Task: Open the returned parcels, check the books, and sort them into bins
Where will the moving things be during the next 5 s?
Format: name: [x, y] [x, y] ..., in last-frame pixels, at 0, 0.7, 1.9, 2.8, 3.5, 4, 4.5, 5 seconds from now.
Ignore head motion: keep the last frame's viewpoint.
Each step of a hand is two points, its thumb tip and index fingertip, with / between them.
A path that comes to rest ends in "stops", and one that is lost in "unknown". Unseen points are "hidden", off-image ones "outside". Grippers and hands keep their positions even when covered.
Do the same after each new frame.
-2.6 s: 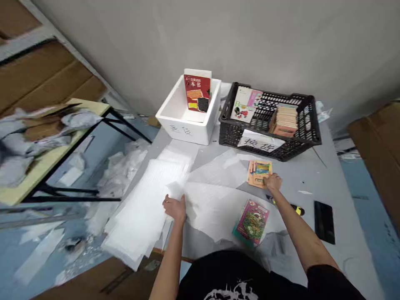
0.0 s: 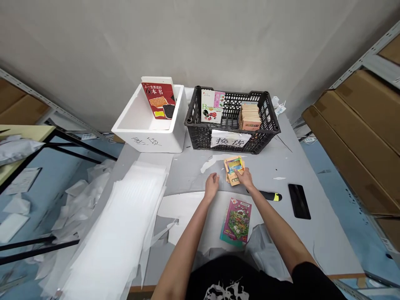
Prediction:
orange book with blue-green picture: [235, 168] [218, 193] [210, 203] [219, 209] [225, 208] [227, 207] [229, 205] [234, 207]
left hand: [217, 175]/[218, 173] [215, 188]/[217, 185] [192, 194]/[194, 200] [225, 195]/[230, 188] [229, 193]/[230, 186] [233, 191]/[234, 189] [229, 187]/[227, 182] [233, 188]/[228, 181]
right hand: [233, 169]/[240, 169] [224, 189]/[222, 182] [226, 190]/[224, 192] [228, 186]/[222, 187] [231, 185]/[226, 187] [234, 186]/[227, 186] [228, 184]/[222, 185] [228, 187]/[220, 186]

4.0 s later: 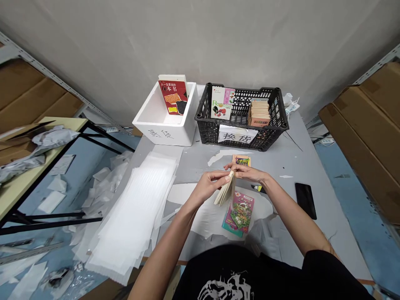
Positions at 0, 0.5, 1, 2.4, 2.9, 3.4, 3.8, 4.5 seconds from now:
orange book with blue-green picture: [226, 188] [228, 188] [232, 190] [232, 197] [218, 178] [217, 172] [225, 174] [216, 179]
left hand: [233, 178]/[235, 177] [230, 175]/[229, 171] [233, 175]/[231, 170] [227, 180]/[232, 177] [215, 177]/[219, 178] [209, 176]/[210, 182] [204, 181]/[204, 190] [204, 179]/[202, 181]
right hand: [236, 175]/[229, 176] [230, 174]/[226, 175] [230, 177]/[223, 176] [232, 184]/[224, 183] [221, 182]/[218, 170] [238, 166]/[237, 168] [246, 162]/[244, 166] [221, 172]/[225, 158]

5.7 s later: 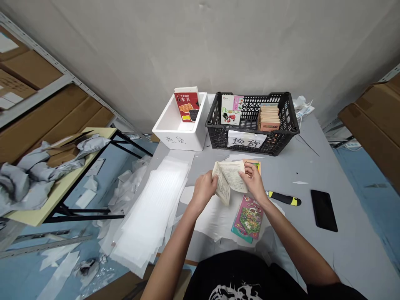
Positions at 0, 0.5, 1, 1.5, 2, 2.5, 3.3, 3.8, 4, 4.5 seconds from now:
orange book with blue-green picture: [228, 178] [230, 181] [231, 174] [234, 172] [233, 174] [233, 174] [221, 177] [229, 172] [230, 175] [228, 176]
orange book with dark green-purple picture: [255, 167] [255, 167] [255, 167] [255, 167] [255, 167] [255, 167] [255, 167] [255, 167] [255, 167] [256, 155]
left hand: [215, 176]/[217, 180] [220, 174]/[222, 175] [219, 167]/[222, 168] [219, 171]/[219, 171] [217, 169]/[219, 171] [217, 167]/[219, 170] [218, 183]/[218, 181] [235, 190]/[235, 191] [234, 193]/[232, 192] [224, 178]/[222, 178]
right hand: [239, 171]/[240, 166] [237, 172]/[237, 176] [242, 168]/[242, 169] [253, 162]/[250, 162] [253, 161]/[250, 162] [249, 164]/[246, 166] [226, 185]/[217, 182] [239, 162]/[236, 167] [239, 164]/[234, 168] [244, 168]/[249, 164]

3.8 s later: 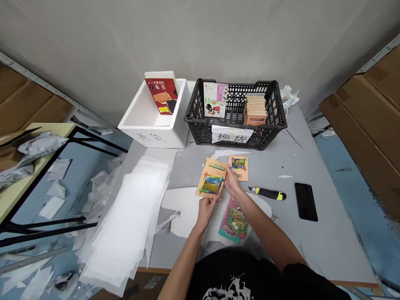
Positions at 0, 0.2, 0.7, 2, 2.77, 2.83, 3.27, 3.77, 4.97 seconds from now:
orange book with dark green-purple picture: [239, 167] [239, 167] [238, 165] [228, 180] [201, 178] [203, 177] [210, 178] [216, 179] [212, 170]
left hand: [221, 194]/[221, 194] [220, 197]/[218, 195] [210, 178]/[208, 178] [215, 169]/[210, 174] [208, 187]/[208, 181] [208, 187]/[208, 182] [217, 194]/[210, 189] [197, 177]/[207, 179] [211, 177]/[209, 169]
right hand: [225, 163]/[221, 167] [225, 164]/[220, 169] [230, 166]/[236, 161] [225, 164]/[227, 170] [214, 176]/[213, 177] [218, 171]/[215, 173] unknown

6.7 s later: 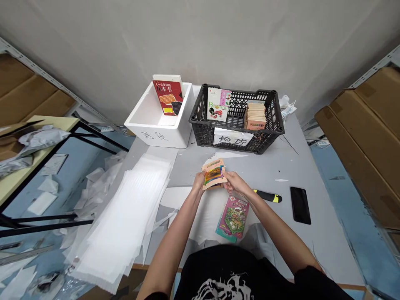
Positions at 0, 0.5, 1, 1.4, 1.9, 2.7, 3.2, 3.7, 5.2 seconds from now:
orange book with blue-green picture: hidden hidden [216, 171] [225, 166] [317, 27] [269, 102] [267, 104] hidden hidden
orange book with dark green-purple picture: [209, 164] [214, 168] [217, 171] [223, 169] [293, 59] [262, 114] [259, 115] hidden hidden
peach book with orange-green picture: [214, 175] [212, 177] [217, 170] [221, 172] [279, 80] [255, 127] [252, 128] [257, 125] [257, 125]
pink book with yellow back cover: [234, 217] [234, 217] [234, 217] [234, 217] [234, 217] [234, 217] [234, 217] [234, 217] [221, 207]
left hand: [206, 167]/[210, 172] [207, 181]/[203, 176] [213, 174]/[211, 170] [216, 177]/[216, 172] [262, 86]/[269, 66] [247, 127]/[248, 125] [248, 125]/[246, 124] [249, 115]/[249, 116] [208, 198]/[212, 197]
right hand: [220, 170]/[222, 181] [220, 180]/[220, 179] unknown

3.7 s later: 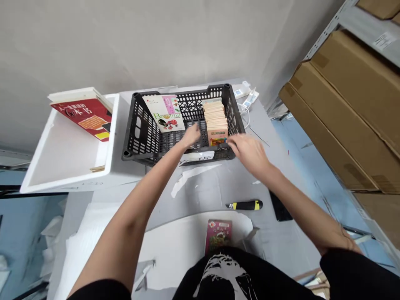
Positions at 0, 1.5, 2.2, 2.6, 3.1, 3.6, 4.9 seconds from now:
pink book with yellow back cover: [219, 235] [198, 263] [179, 236] [174, 244] [197, 241] [198, 246] [173, 248]
teal book: outside outside outside outside outside outside [213, 253]
left hand: [205, 129]/[206, 129] [172, 277]/[181, 262] [168, 236]/[178, 233] [161, 256]/[168, 253] [155, 288]/[171, 272] [180, 291]/[187, 286] [167, 246]/[164, 245]
right hand: [230, 147]/[228, 145] [197, 258]/[201, 258] [191, 264]/[194, 268] [185, 276]/[187, 248] [205, 242]/[204, 232] [206, 232]/[205, 228] [213, 250]/[220, 235]

